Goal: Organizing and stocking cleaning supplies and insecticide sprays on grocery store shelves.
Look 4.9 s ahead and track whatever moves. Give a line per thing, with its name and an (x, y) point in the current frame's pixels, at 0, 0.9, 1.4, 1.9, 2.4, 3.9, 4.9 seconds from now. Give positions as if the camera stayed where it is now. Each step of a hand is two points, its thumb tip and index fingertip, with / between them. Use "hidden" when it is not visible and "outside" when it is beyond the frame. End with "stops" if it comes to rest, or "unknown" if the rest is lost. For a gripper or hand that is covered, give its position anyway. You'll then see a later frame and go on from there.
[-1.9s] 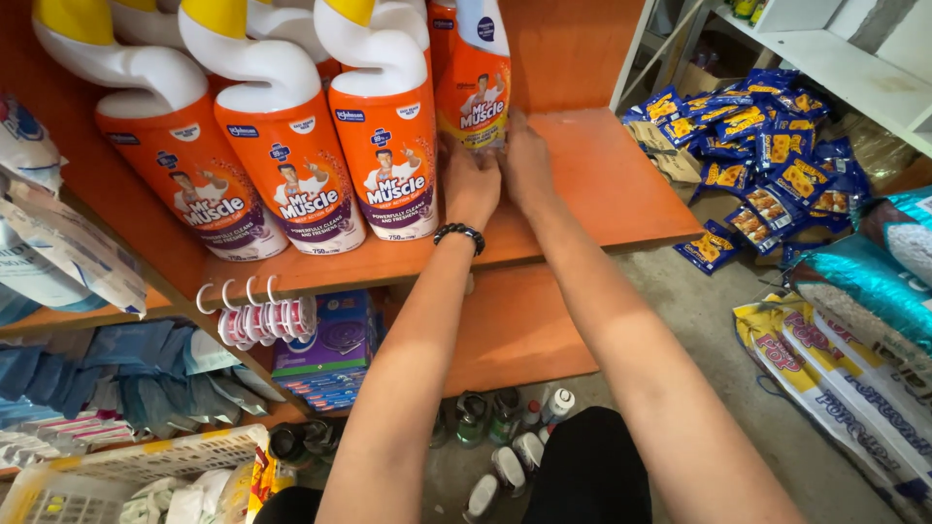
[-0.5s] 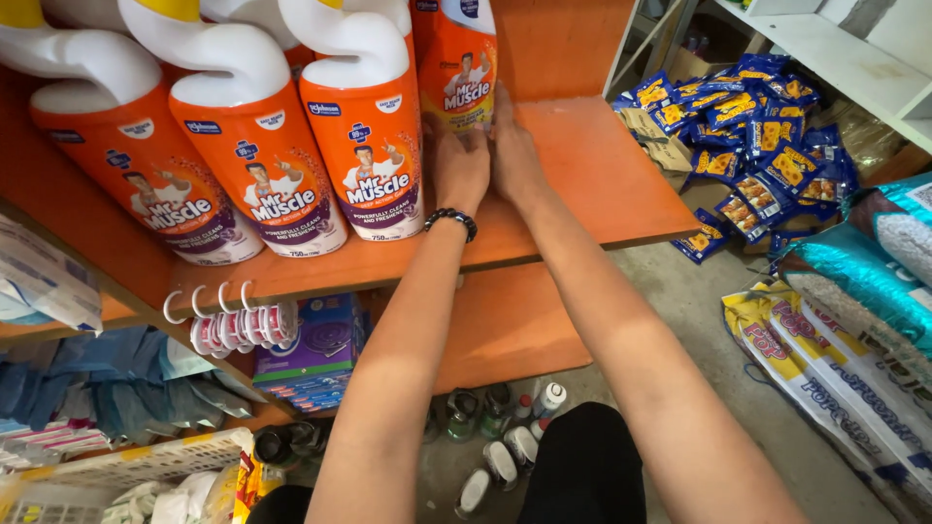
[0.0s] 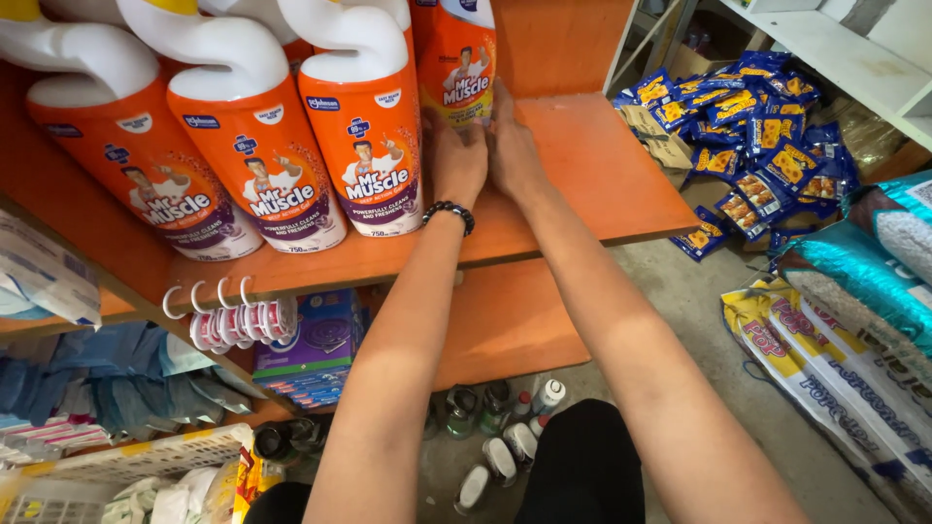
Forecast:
dark green Baygon can with yellow straw: (417, 440) (417, 440) (417, 440) (417, 440) (417, 440) (421, 497) (449, 463)
left hand: (477, 121)/(433, 96) (424, 430)/(419, 398) outside/(428, 516) outside outside/(428, 513) outside/(418, 494) outside/(418, 484)
right hand: (479, 119)/(500, 74) (538, 293)/(554, 270) (474, 499)/(468, 496) (454, 521)/(448, 515) (426, 481)/(428, 461) (416, 485)/(418, 444) (463, 521)/(458, 457)

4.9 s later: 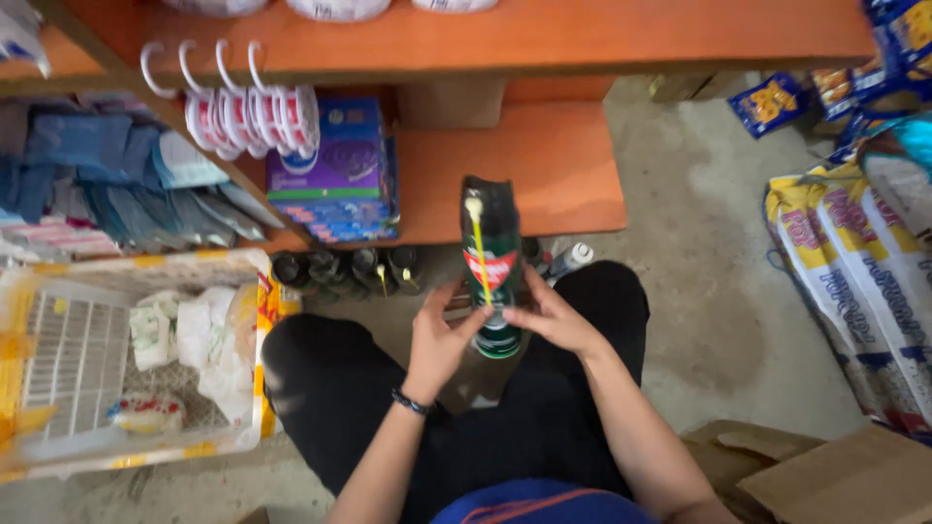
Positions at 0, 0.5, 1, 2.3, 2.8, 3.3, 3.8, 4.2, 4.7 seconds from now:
dark green Baygon can with yellow straw: (492, 269) (713, 121) outside outside outside outside outside outside outside
left hand: (489, 312)/(466, 277) (634, 224)/(608, 138) (722, 89)/outside outside outside outside outside outside outside
right hand: (505, 315)/(505, 263) (633, 230)/(707, 138) (772, 6)/outside outside outside outside outside outside outside

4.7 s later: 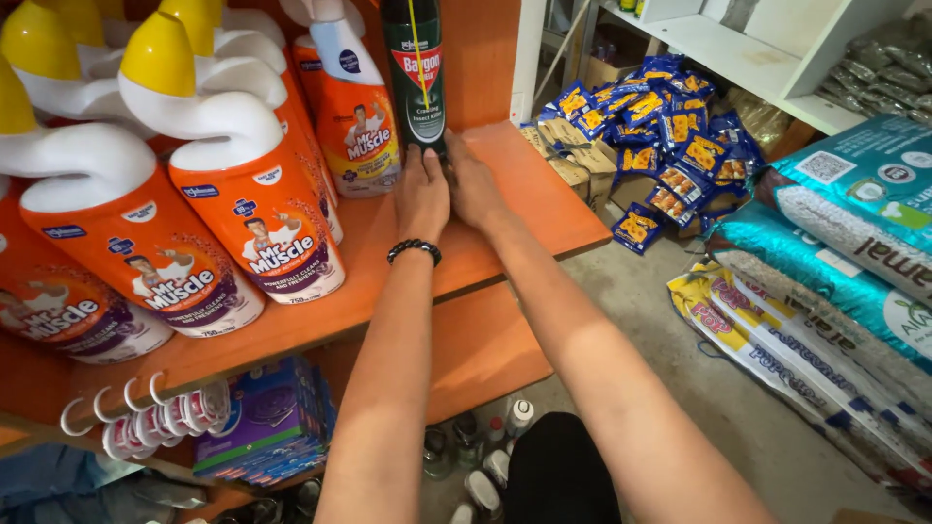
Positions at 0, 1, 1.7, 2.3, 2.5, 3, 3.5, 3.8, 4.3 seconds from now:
dark green Baygon can with yellow straw: (418, 80) (403, 76) (403, 75) (400, 76) (403, 72) (403, 146) hidden hidden hidden
left hand: (429, 150)/(418, 144) (420, 137)/(418, 142) (418, 131)/(418, 136) (409, 130)/(422, 132) (407, 129)/(416, 131) (428, 232)/(410, 205) (355, 523)/(348, 514) outside outside/(344, 515)
right hand: (443, 164)/(447, 127) (429, 171)/(433, 118) (423, 181)/(428, 127) (420, 186)/(425, 126) (430, 176)/(432, 123) (476, 143)/(480, 117) (442, 464)/(441, 447) (373, 520)/(365, 498) (341, 523)/(338, 477)

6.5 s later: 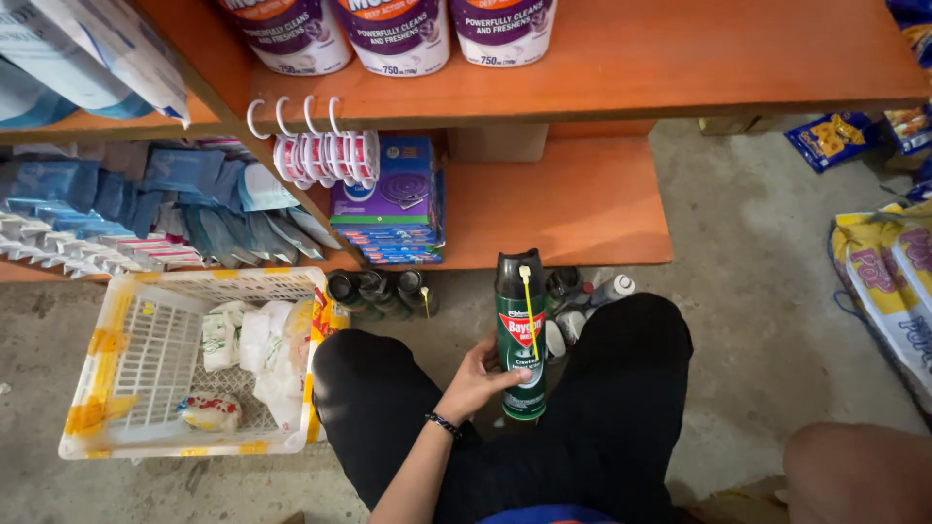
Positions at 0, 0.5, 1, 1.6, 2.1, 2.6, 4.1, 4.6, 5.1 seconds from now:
dark green Baygon can with yellow straw: (521, 335) (540, 318) (613, 138) (659, 9) outside outside outside (639, 13) outside
left hand: (525, 373)/(517, 335) (542, 368)/(534, 317) (625, 253)/(587, 153) (668, 85)/outside (639, 68)/outside (638, 46)/outside (640, 37)/outside (641, 44)/outside (643, 26)/outside

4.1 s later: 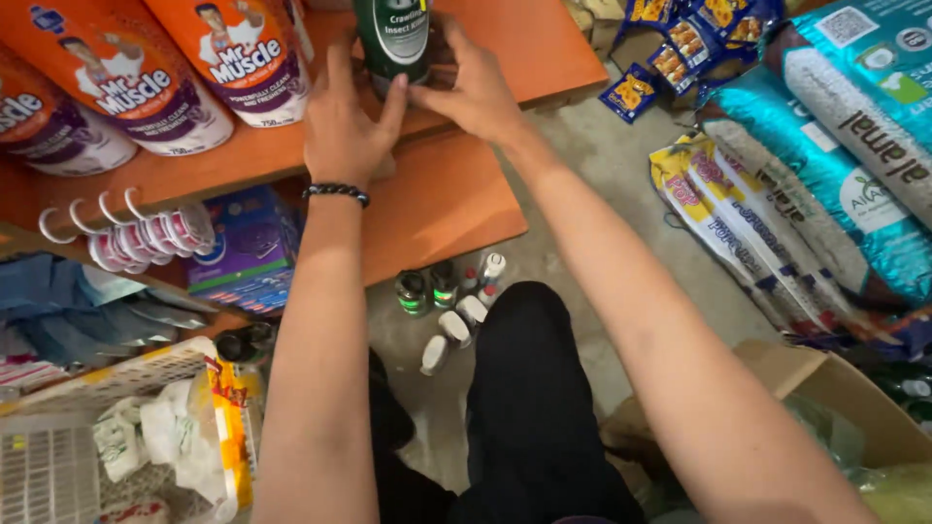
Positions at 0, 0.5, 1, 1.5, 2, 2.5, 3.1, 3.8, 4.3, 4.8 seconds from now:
dark green Baygon can with yellow straw: (395, 36) (394, 52) outside outside outside outside outside outside outside outside
left hand: (403, 74)/(354, 25) (407, 78)/(355, 42) (396, 69)/(348, 26) (412, 27)/outside outside outside outside outside outside (349, 132)/(330, 77)
right hand: (406, 87)/(421, 11) (411, 88)/(414, 25) (407, 84)/outside (418, 41)/outside (421, 13)/outside (426, 9)/outside outside outside outside (482, 46)/(493, 21)

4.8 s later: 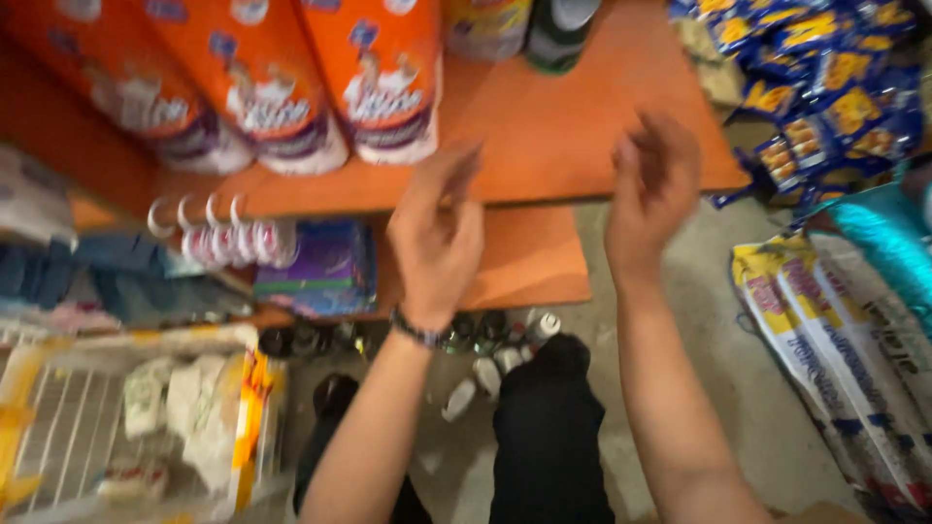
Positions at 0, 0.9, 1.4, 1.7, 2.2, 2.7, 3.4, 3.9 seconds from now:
bright green and blue Baygon can: (457, 333) (457, 333) (436, 343) (428, 347) (436, 347) (469, 357) (621, 227) (666, 89)
left hand: (465, 200)/(465, 148) (412, 367)/(405, 358) (427, 365)/(415, 332) (431, 369)/(406, 336) (451, 365)/(421, 340) (474, 367)/(444, 344) (557, 333)/(543, 268) (625, 210)/(600, 138)
right hand: (623, 142)/(642, 122) (465, 347)/(461, 317) (433, 357)/(436, 321) (423, 344)/(428, 313) (430, 334)/(438, 309) (474, 405)/(482, 355) (556, 335)/(610, 264) (620, 215)/(684, 142)

